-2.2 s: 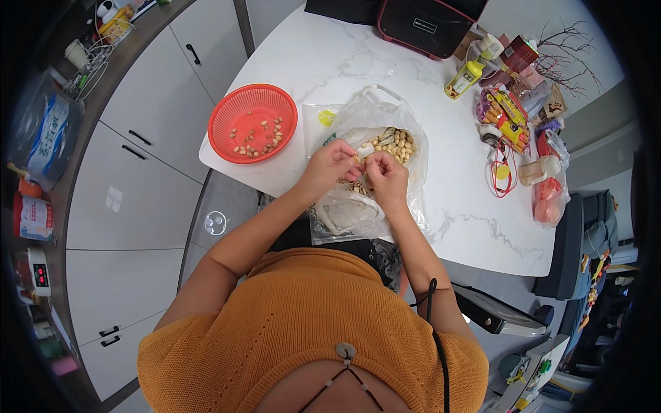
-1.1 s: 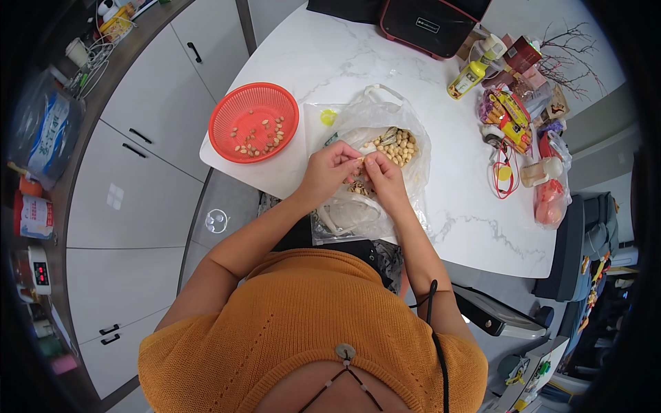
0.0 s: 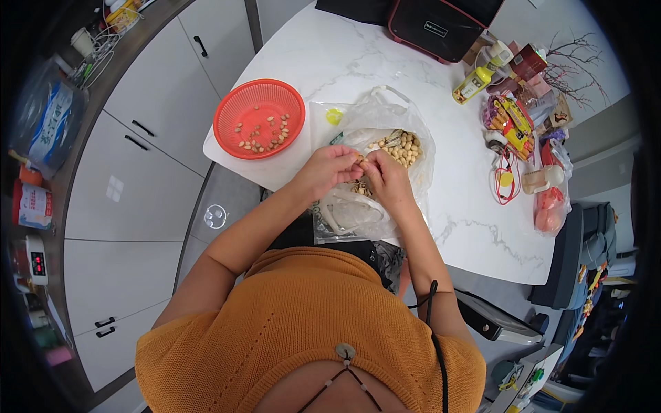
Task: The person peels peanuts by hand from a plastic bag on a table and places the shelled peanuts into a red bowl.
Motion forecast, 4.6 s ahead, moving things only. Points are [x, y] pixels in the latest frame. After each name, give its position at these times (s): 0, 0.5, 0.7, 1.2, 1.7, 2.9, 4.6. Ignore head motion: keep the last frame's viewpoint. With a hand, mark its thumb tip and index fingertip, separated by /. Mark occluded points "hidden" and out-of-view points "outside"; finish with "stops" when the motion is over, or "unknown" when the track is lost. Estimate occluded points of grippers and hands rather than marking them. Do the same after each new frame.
left hand: [354, 154]/[359, 156] [351, 154]/[358, 150] [320, 124]/[325, 120] [323, 133]/[323, 126] [360, 161]/[364, 153] [355, 164]/[353, 162] [359, 166]/[355, 164]

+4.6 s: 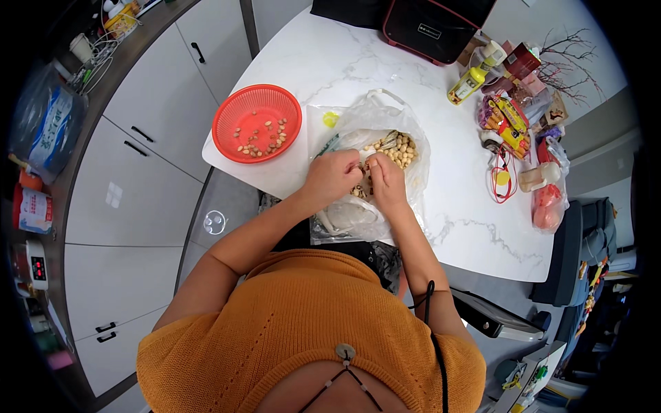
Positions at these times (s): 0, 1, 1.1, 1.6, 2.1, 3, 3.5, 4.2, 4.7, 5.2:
left hand: [355, 169]/[351, 167] [358, 165]/[358, 159] [359, 165]/[359, 160] [359, 165]/[359, 162] [359, 170]/[353, 168] [359, 168]/[356, 165] [355, 166]/[353, 164] [352, 158]/[360, 159] [349, 154]/[357, 152] [334, 159]/[353, 142]
right hand: [371, 161]/[367, 165] [364, 163]/[361, 169] [364, 164]/[361, 168] [364, 166]/[361, 168] [360, 171]/[358, 169] [363, 166]/[361, 170] [363, 166]/[361, 168] [365, 168]/[368, 160] [368, 169]/[371, 158] [383, 154]/[383, 150]

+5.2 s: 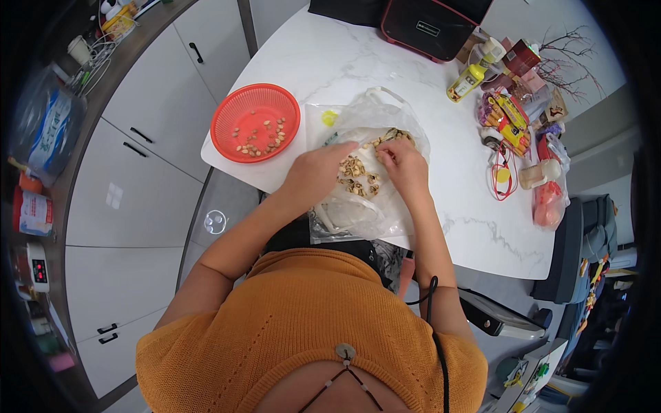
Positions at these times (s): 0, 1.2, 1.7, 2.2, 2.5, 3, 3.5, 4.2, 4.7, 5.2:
peanut: hidden [365, 160] [360, 161] [361, 160] [351, 151] [358, 163] stops
left hand: [333, 158]/[353, 140] [361, 166]/[363, 154] [357, 165]/[357, 161] [356, 164]/[358, 158] [350, 159]/[354, 151] [353, 166]/[355, 162] [356, 168]/[357, 164] [356, 171]/[352, 172] [355, 168]/[356, 170] [357, 165]/[358, 169]
right hand: [383, 152]/[383, 148] [374, 160]/[367, 159] [365, 165]/[359, 162] [363, 166]/[358, 164] [364, 164]/[364, 157] stops

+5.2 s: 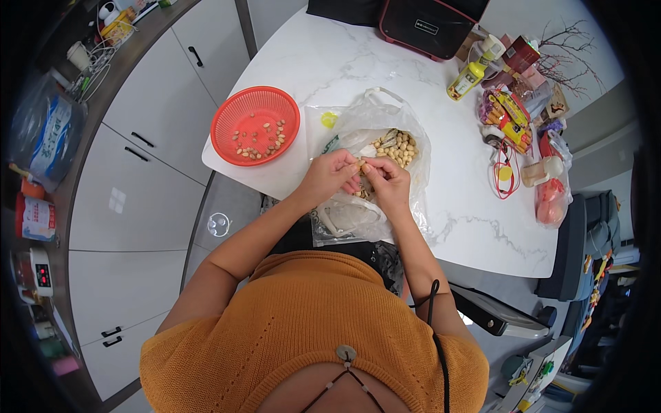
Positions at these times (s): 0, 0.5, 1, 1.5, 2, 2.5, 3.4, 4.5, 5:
left hand: [357, 166]/[358, 170] [353, 157]/[360, 162] [352, 155]/[359, 162] [331, 144]/[334, 140] [274, 121]/[271, 120] [364, 168]/[368, 163] [343, 154]/[352, 127] [330, 158]/[343, 133] [329, 162]/[343, 141]
right hand: [363, 167]/[363, 161] [365, 166]/[364, 159] [361, 172]/[358, 162] [382, 159]/[380, 153] [390, 147]/[391, 133] [383, 147]/[390, 133] [354, 146]/[352, 134] [351, 150]/[351, 142] [358, 156]/[358, 152]

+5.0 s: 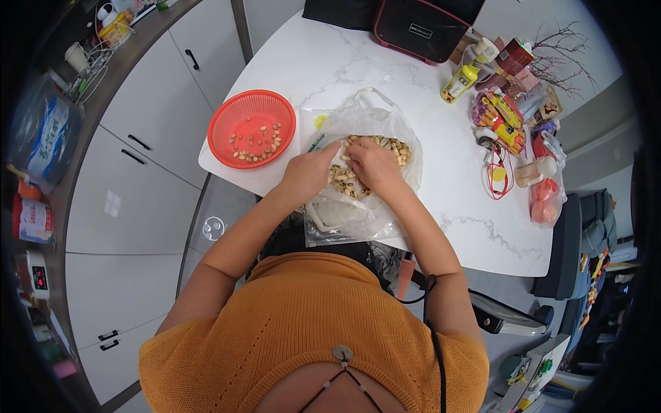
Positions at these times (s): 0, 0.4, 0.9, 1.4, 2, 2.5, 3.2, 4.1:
left hand: [324, 164]/[338, 144] [336, 168]/[342, 158] [349, 169]/[350, 160] [347, 167]/[346, 164] [351, 168]/[352, 161] [347, 167]/[346, 163] [348, 168]/[349, 162] [353, 165]/[352, 161]

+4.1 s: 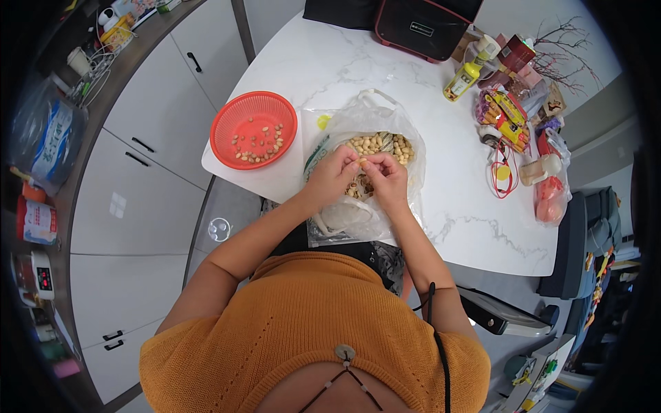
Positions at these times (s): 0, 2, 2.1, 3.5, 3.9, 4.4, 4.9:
left hand: [356, 165]/[354, 162] [350, 155]/[355, 164] [351, 155]/[355, 165] [355, 163]/[352, 165] [350, 155]/[353, 162] stops

